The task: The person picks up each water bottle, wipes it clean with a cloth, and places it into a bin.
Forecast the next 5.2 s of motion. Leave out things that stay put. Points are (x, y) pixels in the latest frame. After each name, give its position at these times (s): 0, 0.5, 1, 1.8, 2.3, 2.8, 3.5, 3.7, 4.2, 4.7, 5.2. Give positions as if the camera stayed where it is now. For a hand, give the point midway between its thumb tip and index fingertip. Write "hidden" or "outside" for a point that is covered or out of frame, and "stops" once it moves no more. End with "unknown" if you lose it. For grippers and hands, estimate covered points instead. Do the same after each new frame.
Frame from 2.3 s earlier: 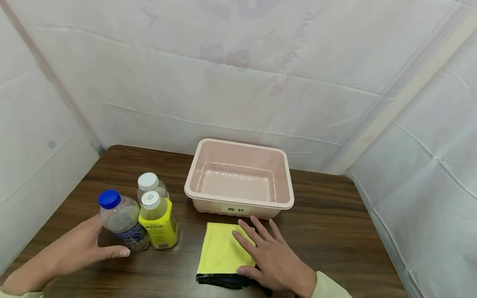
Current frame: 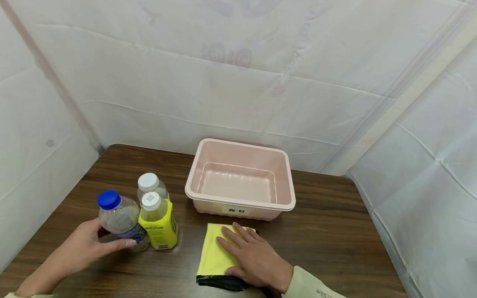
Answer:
clear bottle with blue cap: (123, 222) (123, 223) (118, 222) (111, 228) (113, 233) (118, 237) (130, 248) (135, 251) (149, 255) (165, 257) (173, 256)
left hand: (123, 227) (123, 227) (118, 230) (111, 239) (112, 242) (116, 246) (129, 255) (135, 258) (151, 262) (167, 264) (174, 264)

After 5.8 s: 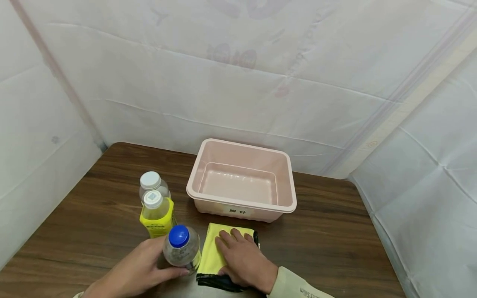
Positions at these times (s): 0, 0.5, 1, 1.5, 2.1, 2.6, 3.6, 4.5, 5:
clear bottle with blue cap: (183, 248) (190, 246) (190, 247) (191, 246) (193, 243) (202, 240) (217, 233) (222, 230) (222, 230)
yellow and black cloth: (228, 255) (228, 256) (229, 259) (228, 259) (228, 253) (236, 244) (244, 237) stops
left hand: (183, 259) (189, 253) (190, 253) (191, 255) (195, 255) (202, 251) (214, 243) (216, 243) (220, 233)
right hand: (209, 258) (211, 261) (214, 261) (215, 258) (220, 247) (232, 236) (242, 228) stops

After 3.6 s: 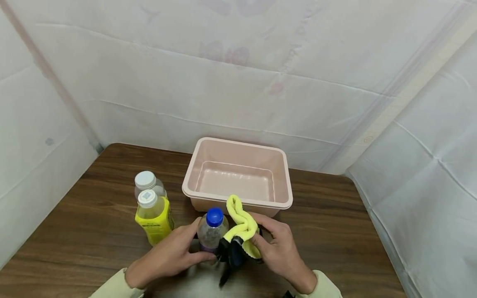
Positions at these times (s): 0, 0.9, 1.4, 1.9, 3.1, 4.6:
yellow and black cloth: (240, 234) (241, 233) (240, 231) (234, 236) (237, 240) (238, 259)
left hand: (210, 241) (213, 241) (216, 230) (216, 230) (215, 232) (219, 233)
right hand: (238, 225) (237, 223) (238, 223) (227, 226) (225, 227) (224, 248)

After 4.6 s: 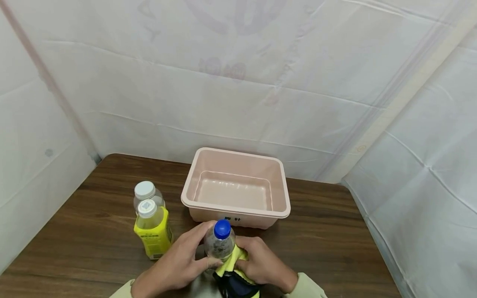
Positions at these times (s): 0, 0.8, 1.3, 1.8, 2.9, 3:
yellow and black cloth: (237, 270) (236, 272) (240, 267) (247, 258) (247, 249) (247, 249)
right hand: (223, 259) (220, 264) (223, 254) (236, 242) (236, 231) (236, 231)

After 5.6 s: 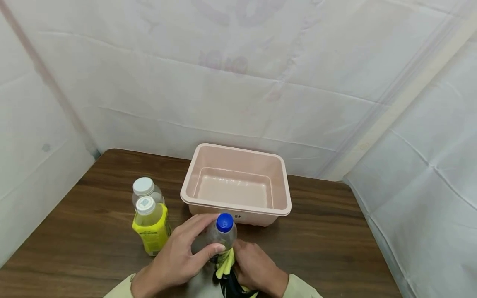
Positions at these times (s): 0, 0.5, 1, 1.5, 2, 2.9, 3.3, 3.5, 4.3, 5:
yellow and black cloth: (230, 272) (228, 272) (230, 268) (232, 265) (244, 252) (236, 246) (235, 245) (234, 246) (243, 251) (243, 242)
right hand: (225, 258) (224, 259) (221, 257) (224, 255) (236, 236) (223, 231) (226, 227) (222, 230) (227, 238) (231, 226)

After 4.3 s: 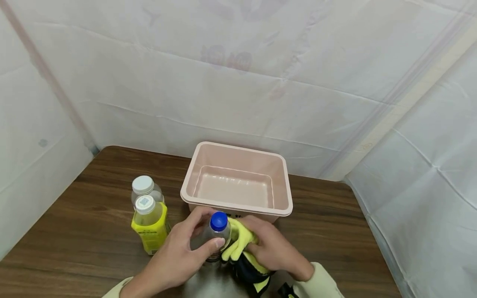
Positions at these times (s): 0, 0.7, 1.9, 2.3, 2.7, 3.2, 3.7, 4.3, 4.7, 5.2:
yellow and black cloth: (244, 252) (244, 243) (232, 267) (248, 266) (277, 256) (257, 262) (250, 270) stops
right hand: (228, 238) (232, 226) (222, 250) (234, 254) (259, 240) (242, 248) (232, 267) (226, 272) (228, 264) (242, 251)

